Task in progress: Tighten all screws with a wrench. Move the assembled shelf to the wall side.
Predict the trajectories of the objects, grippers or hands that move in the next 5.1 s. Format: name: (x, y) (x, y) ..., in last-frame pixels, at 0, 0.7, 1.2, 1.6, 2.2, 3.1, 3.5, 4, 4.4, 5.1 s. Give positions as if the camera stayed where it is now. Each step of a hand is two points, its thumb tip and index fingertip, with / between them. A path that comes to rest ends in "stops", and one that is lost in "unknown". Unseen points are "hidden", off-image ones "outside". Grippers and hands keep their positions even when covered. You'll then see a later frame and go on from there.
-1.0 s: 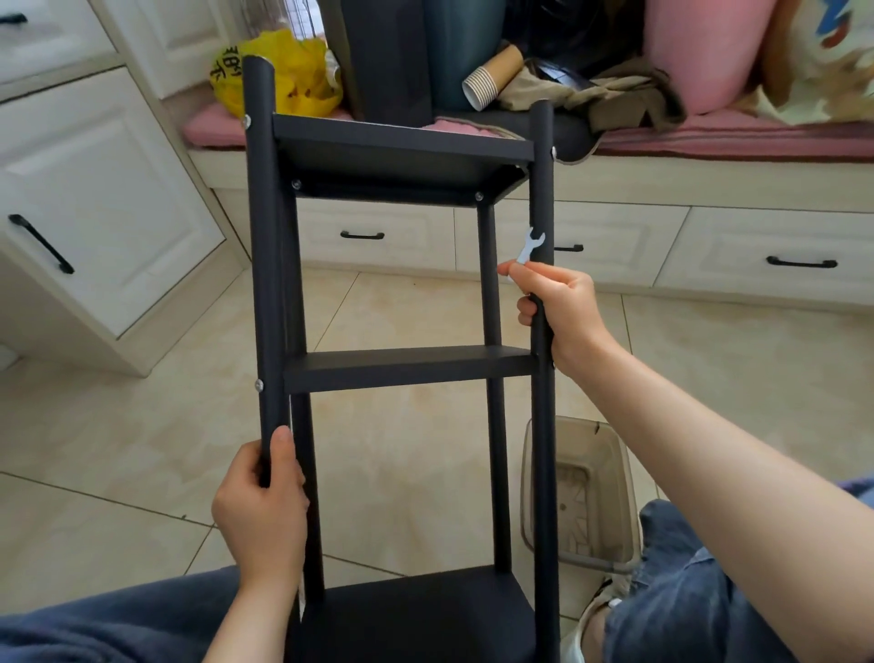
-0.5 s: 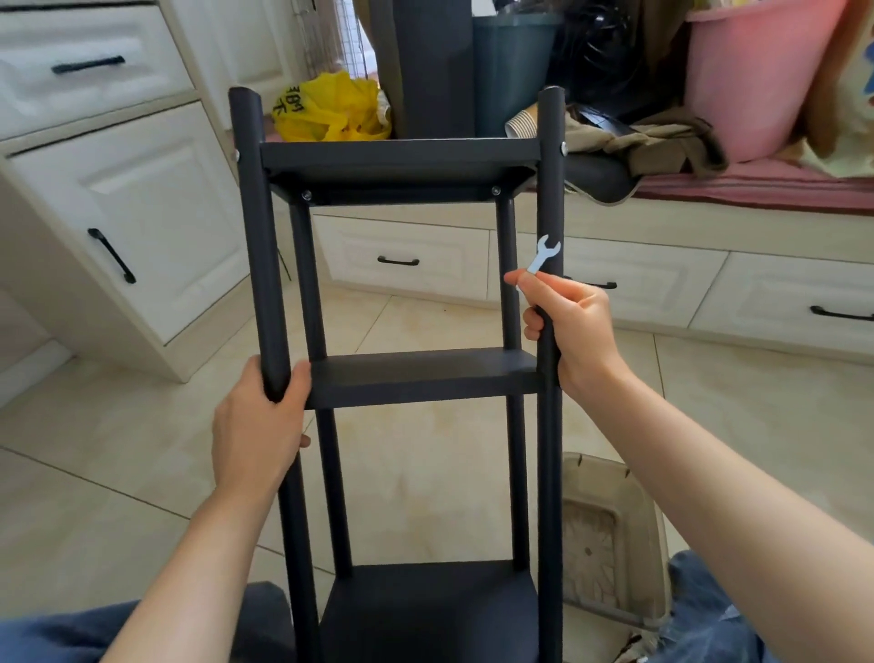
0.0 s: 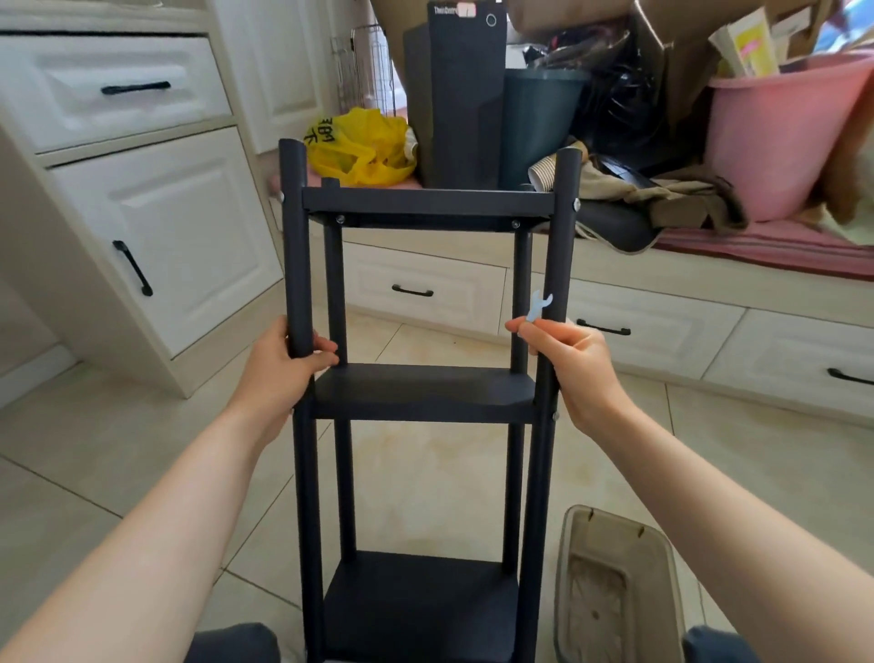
black three-tier shelf: (425, 392) (445, 376) (442, 376) (442, 379) (445, 377) (446, 346) (451, 306) (494, 120) outside outside
small silver wrench: (535, 310) (546, 313) (593, 489) (586, 568) (585, 601) stops
left hand: (332, 355)/(320, 338) (361, 355)/(350, 352) (354, 343)/(349, 348) (352, 342)/(347, 347) (352, 343)/(346, 346) (358, 280)/(354, 281) (372, 251)/(370, 257) (394, 76)/(393, 71) outside outside
right hand: (518, 322)/(508, 326) (531, 326)/(528, 333) (598, 513)/(595, 523) (603, 585)/(608, 591) (589, 457)/(576, 464) (536, 275)/(545, 258) (522, 253)/(527, 246) (584, 105)/(591, 91) outside unknown

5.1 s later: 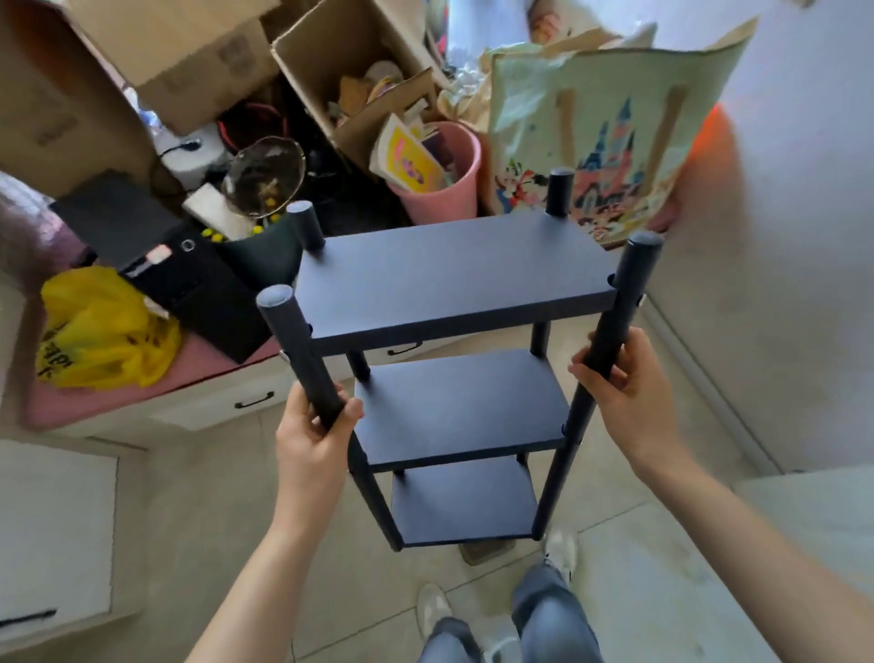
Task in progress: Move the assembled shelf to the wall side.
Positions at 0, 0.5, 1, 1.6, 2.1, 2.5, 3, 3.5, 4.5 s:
black three-tier shelf: (460, 396) (699, 310) (857, 203) (812, 173) (781, 195) (747, 221) (720, 254) (713, 258) (727, 246)
left hand: (355, 399)/(345, 399) (585, 301)/(606, 285) (740, 196)/(754, 184) (723, 165)/(730, 150) (739, 156)/(696, 186) (688, 209)/(686, 210) (665, 242)/(668, 236) (683, 222)/(665, 222) (729, 201)/(710, 203)
right hand: (571, 361)/(591, 343) (803, 301)/(842, 279) outside outside (865, 189)/(831, 214) (802, 249)/(797, 253) (758, 299)/(753, 293) (757, 276)/(758, 282) (793, 256)/(772, 273)

